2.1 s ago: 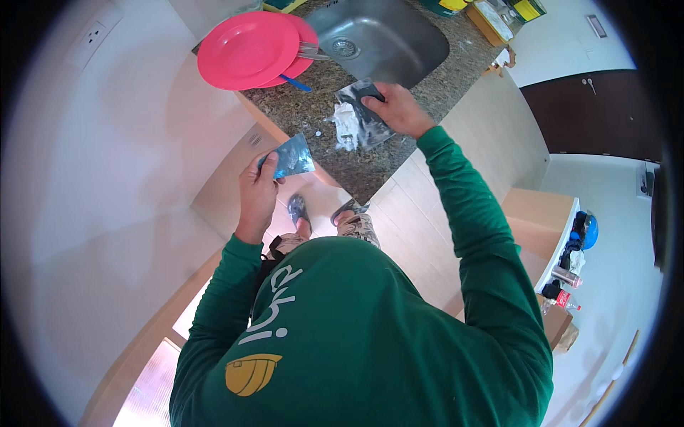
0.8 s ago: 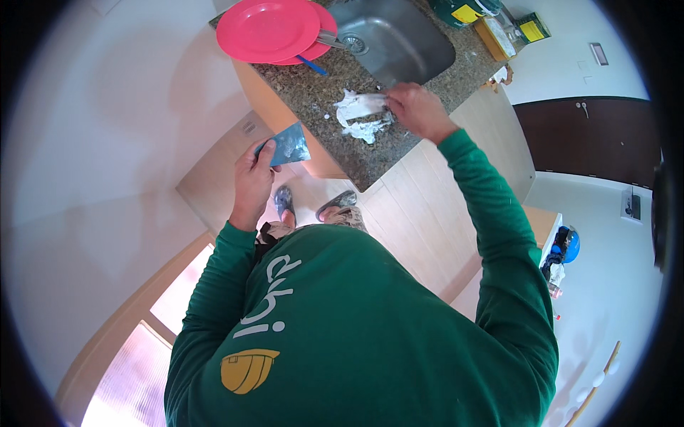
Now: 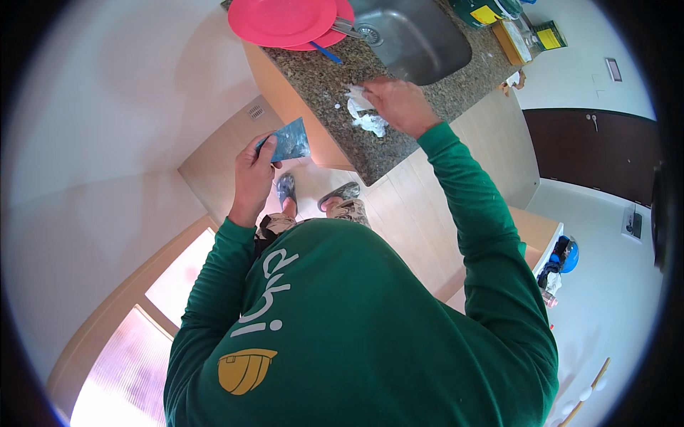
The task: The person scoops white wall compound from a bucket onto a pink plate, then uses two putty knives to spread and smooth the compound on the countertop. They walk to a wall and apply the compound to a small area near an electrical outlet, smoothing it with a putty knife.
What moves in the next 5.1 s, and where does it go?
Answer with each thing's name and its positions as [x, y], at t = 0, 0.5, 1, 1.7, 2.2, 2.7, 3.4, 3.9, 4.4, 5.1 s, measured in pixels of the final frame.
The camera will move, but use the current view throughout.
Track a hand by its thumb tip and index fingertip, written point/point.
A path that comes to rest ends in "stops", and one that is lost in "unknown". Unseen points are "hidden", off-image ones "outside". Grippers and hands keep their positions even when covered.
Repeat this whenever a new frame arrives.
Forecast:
narrow metal putty knife: [286, 142] [291, 139] [305, 136] [379, 123] [380, 123] [368, 131] [361, 127] [341, 114] [360, 107] [331, 113]
wide metal putty knife: [362, 97] [387, 131] [396, 147] [409, 153] [422, 154] [403, 141] [415, 173] [405, 155] [404, 116] [384, 151]
left hand: [274, 138]/[279, 134] [278, 134]/[285, 132] [290, 128]/[298, 130] [371, 115]/[381, 118] [366, 117]/[376, 120] [351, 130]/[356, 130] [345, 118]/[351, 120] [338, 102]/[336, 109] [359, 95]/[352, 102] [320, 102]/[323, 109]
right hand: [367, 96]/[363, 88] [397, 154]/[380, 133] [402, 164]/[386, 144] [415, 167]/[408, 137] [434, 178]/[425, 150] [408, 131]/[412, 124] [425, 157]/[413, 156] [417, 149]/[419, 149] [412, 128]/[413, 119] [393, 166]/[382, 154]

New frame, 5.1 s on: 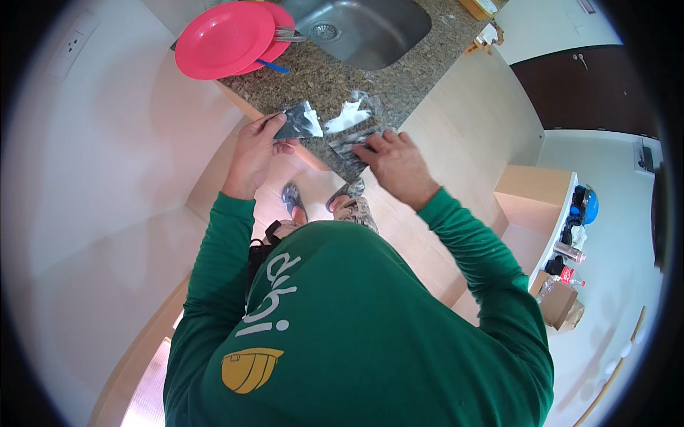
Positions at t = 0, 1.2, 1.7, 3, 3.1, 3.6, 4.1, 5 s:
narrow metal putty knife: [296, 123] [358, 123] hidden [281, 119] [282, 123] [297, 116] [353, 97] [369, 409]
wide metal putty knife: [359, 145] [376, 142] [387, 110] [379, 149] [380, 150] [387, 118] [395, 101] [378, 365]
left hand: [281, 115]/[288, 121] [332, 146]/[358, 129] [306, 115]/[312, 94] [253, 120]/[272, 118] [254, 122]/[273, 121] [269, 110]/[288, 112] [331, 97]/[353, 89] [371, 415]/[361, 410]
right hand: [372, 158]/[358, 148] [389, 123]/[369, 115] [415, 103]/[400, 91] [392, 163]/[367, 146] [391, 164]/[367, 147] [399, 139]/[386, 109] [419, 118]/[390, 101] [360, 372]/[358, 377]

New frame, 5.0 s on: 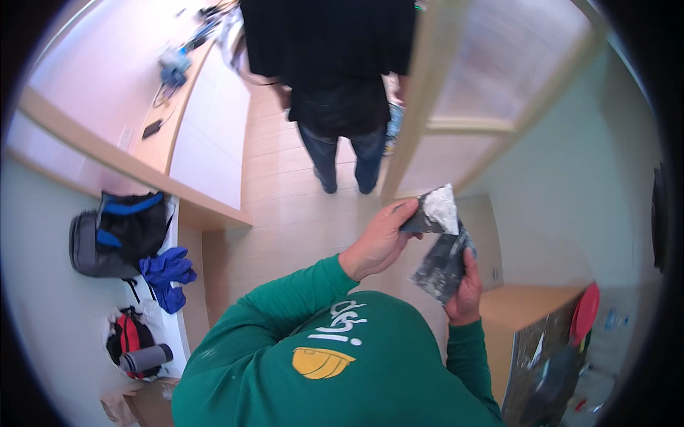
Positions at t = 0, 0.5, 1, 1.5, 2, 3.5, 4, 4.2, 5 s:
narrow metal putty knife: [431, 212] [198, 140] [182, 78] [218, 27] [251, 5] outside outside outside outside
wide metal putty knife: [445, 264] [243, 130] [218, 83] [211, 33] [251, 8] outside outside outside outside
left hand: [410, 199]/[432, 204] [184, 150]/[194, 140] [175, 82]/[181, 76] [213, 27]/[218, 26] [247, 4]/[251, 4] outside outside outside outside
right hand: [472, 251]/[451, 238] [254, 111]/[239, 118] [224, 68]/[216, 73] [212, 31]/[213, 33] [252, 7]/[253, 8] outside outside outside outside

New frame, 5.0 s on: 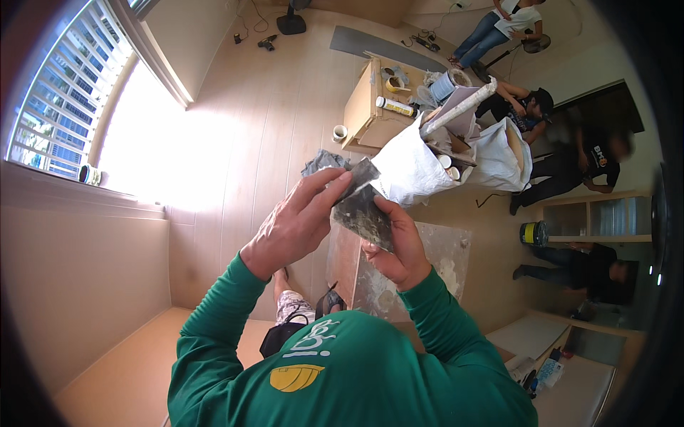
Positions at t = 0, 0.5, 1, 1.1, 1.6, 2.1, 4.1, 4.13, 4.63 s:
narrow metal putty knife: [355, 178] [254, 101] [230, 38] [228, 33] [223, 18] outside hidden hidden hidden
wide metal putty knife: [366, 216] [280, 121] [315, 25] [326, 15] outside outside [441, 2] stops
left hand: [323, 209]/[348, 175] [212, 123]/[243, 95] [167, 176]/[170, 181] [182, 167]/[185, 173] [221, 15]/[221, 20] outside [381, 2]/[383, 5] stops
right hand: [381, 201]/[365, 196] [295, 111]/[273, 104] [329, 22]/[317, 17] [338, 13]/[329, 9] outside outside [437, 2]/[442, 4] stops

